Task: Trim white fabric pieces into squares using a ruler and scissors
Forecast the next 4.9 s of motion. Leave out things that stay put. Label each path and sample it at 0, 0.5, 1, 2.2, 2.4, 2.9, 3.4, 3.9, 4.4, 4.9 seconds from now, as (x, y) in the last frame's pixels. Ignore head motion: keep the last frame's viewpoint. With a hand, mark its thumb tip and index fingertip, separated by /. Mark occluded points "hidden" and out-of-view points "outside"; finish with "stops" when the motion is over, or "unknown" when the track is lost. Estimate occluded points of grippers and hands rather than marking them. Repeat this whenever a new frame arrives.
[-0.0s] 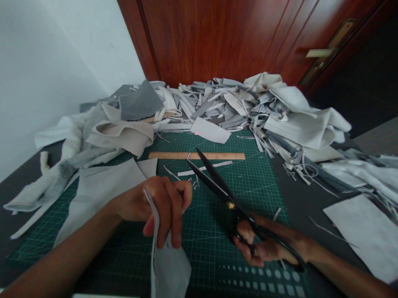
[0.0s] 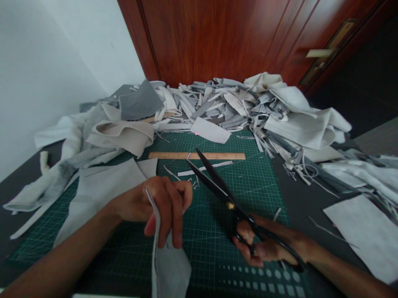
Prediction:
black tailor's scissors: (231, 206) (246, 176) (232, 201) (232, 201) (231, 201) (230, 200) (229, 200) (229, 199) (226, 198) (235, 169)
white fabric square: (167, 252) (195, 229) (192, 238) (201, 233) (200, 233) (199, 232) (198, 232) (197, 230) (196, 230) (189, 230)
left hand: (164, 233)/(157, 248) (200, 188)/(195, 201) (200, 194)/(188, 207) (205, 191)/(200, 208) (204, 189)/(197, 206) (203, 189)/(195, 206) (203, 189)/(194, 205) (201, 188)/(191, 203) (201, 187)/(189, 202) (198, 184)/(198, 195)
right hand: (259, 256)/(252, 248) (258, 220)/(248, 225) (254, 234)/(250, 230) unknown

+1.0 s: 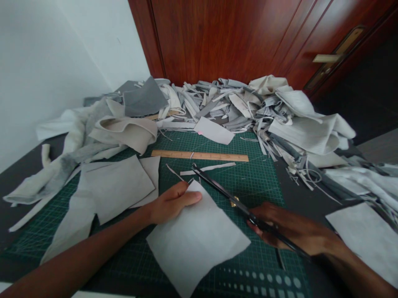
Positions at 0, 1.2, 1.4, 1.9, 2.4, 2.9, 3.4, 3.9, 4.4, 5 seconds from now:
black tailor's scissors: (234, 202) (234, 202) (234, 202) (233, 202) (232, 201) (231, 200) (230, 199) (239, 170) (238, 171) (235, 172)
white fabric square: (195, 238) (204, 233) (203, 233) (201, 233) (201, 232) (199, 230) (198, 230) (192, 230) (195, 225) (194, 229)
left hand: (203, 194)/(190, 206) (208, 191)/(202, 208) (207, 189)/(199, 206) (207, 189)/(197, 205) (206, 189)/(197, 205) (205, 188)/(194, 203) (204, 186)/(192, 201) (201, 184)/(201, 195) (200, 193)/(209, 187) (206, 196)/(208, 197)

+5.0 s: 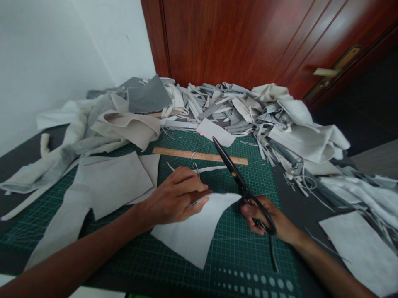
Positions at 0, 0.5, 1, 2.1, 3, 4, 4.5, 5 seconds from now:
black tailor's scissors: (235, 174) (234, 173) (234, 173) (250, 194) (245, 194) (242, 191) stops
white fabric square: (194, 227) (191, 235) (194, 229) (190, 205) (187, 204) (185, 201) stops
left hand: (207, 195)/(208, 196) (205, 195)/(186, 211) (207, 186)/(196, 200) (193, 164)/(186, 180) (192, 163)/(183, 178) (190, 161)/(181, 177) stops
right hand: (242, 207)/(253, 224) (241, 208)/(251, 223) (242, 208)/(251, 222) (272, 234)/(269, 231) (268, 228)/(270, 229) (261, 221)/(280, 228) (261, 220)/(285, 226) (258, 217)/(282, 228)

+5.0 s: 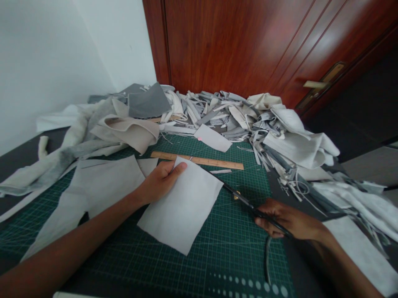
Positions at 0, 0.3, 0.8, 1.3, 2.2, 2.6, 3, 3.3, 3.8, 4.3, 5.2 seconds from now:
black tailor's scissors: (237, 195) (236, 193) (251, 203) (249, 215) (237, 210) (236, 203) (236, 202) (235, 202) (257, 175) (233, 199) (230, 203)
white fabric square: (182, 205) (182, 206) (184, 210) (186, 214) (185, 212) (185, 212) (185, 211) (184, 211) (185, 212) (185, 213) (186, 222)
left hand: (187, 165)/(178, 180) (186, 165)/(178, 180) (182, 171)/(185, 182) (178, 179)/(183, 191) (185, 174)/(177, 187) (186, 172)/(170, 187) (185, 172)/(168, 187) (186, 171)/(171, 187) (186, 173)/(172, 187) (187, 174)/(174, 189) (192, 180)/(181, 193)
right hand: (253, 221)/(277, 232) (252, 220)/(273, 228) (276, 239)/(267, 231) (271, 249)/(267, 243) (256, 247)/(262, 246) (254, 239)/(258, 241) (255, 236)/(253, 236) (253, 241)/(256, 240) (262, 215)/(257, 218) (251, 225)/(260, 226) (249, 226)/(257, 229)

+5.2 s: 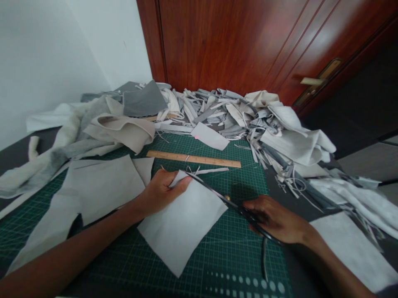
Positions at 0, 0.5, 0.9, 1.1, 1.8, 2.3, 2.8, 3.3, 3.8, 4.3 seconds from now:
black tailor's scissors: (228, 201) (226, 197) (236, 184) (233, 193) (227, 199) stops
right hand: (246, 224)/(254, 227) (244, 220)/(254, 224) (245, 217)/(259, 220) (247, 223)/(260, 223) (250, 222)/(255, 224) (250, 222)/(254, 221) stops

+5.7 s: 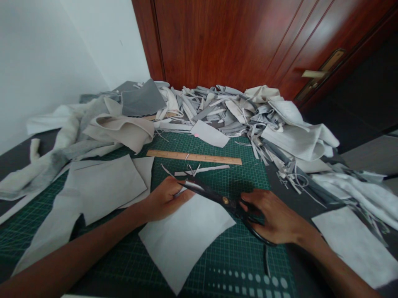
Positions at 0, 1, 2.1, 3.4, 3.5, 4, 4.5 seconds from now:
black tailor's scissors: (226, 201) (225, 203) (233, 185) (247, 162) (246, 164) (249, 160) (234, 179)
white fabric square: (185, 234) (184, 236) (187, 225) (185, 203) (191, 201) (198, 204) (201, 202)
left hand: (194, 190)/(199, 201) (195, 192)/(195, 201) (192, 180)/(199, 193) (184, 163)/(179, 177) (183, 164)/(185, 165) (198, 187)/(201, 162) (196, 176)/(191, 189)
right hand: (249, 221)/(247, 216) (248, 221)/(251, 220) (245, 211)/(243, 208) (251, 196)/(242, 201) (249, 198)/(242, 201) (249, 193)/(245, 198) (247, 203)/(248, 199)

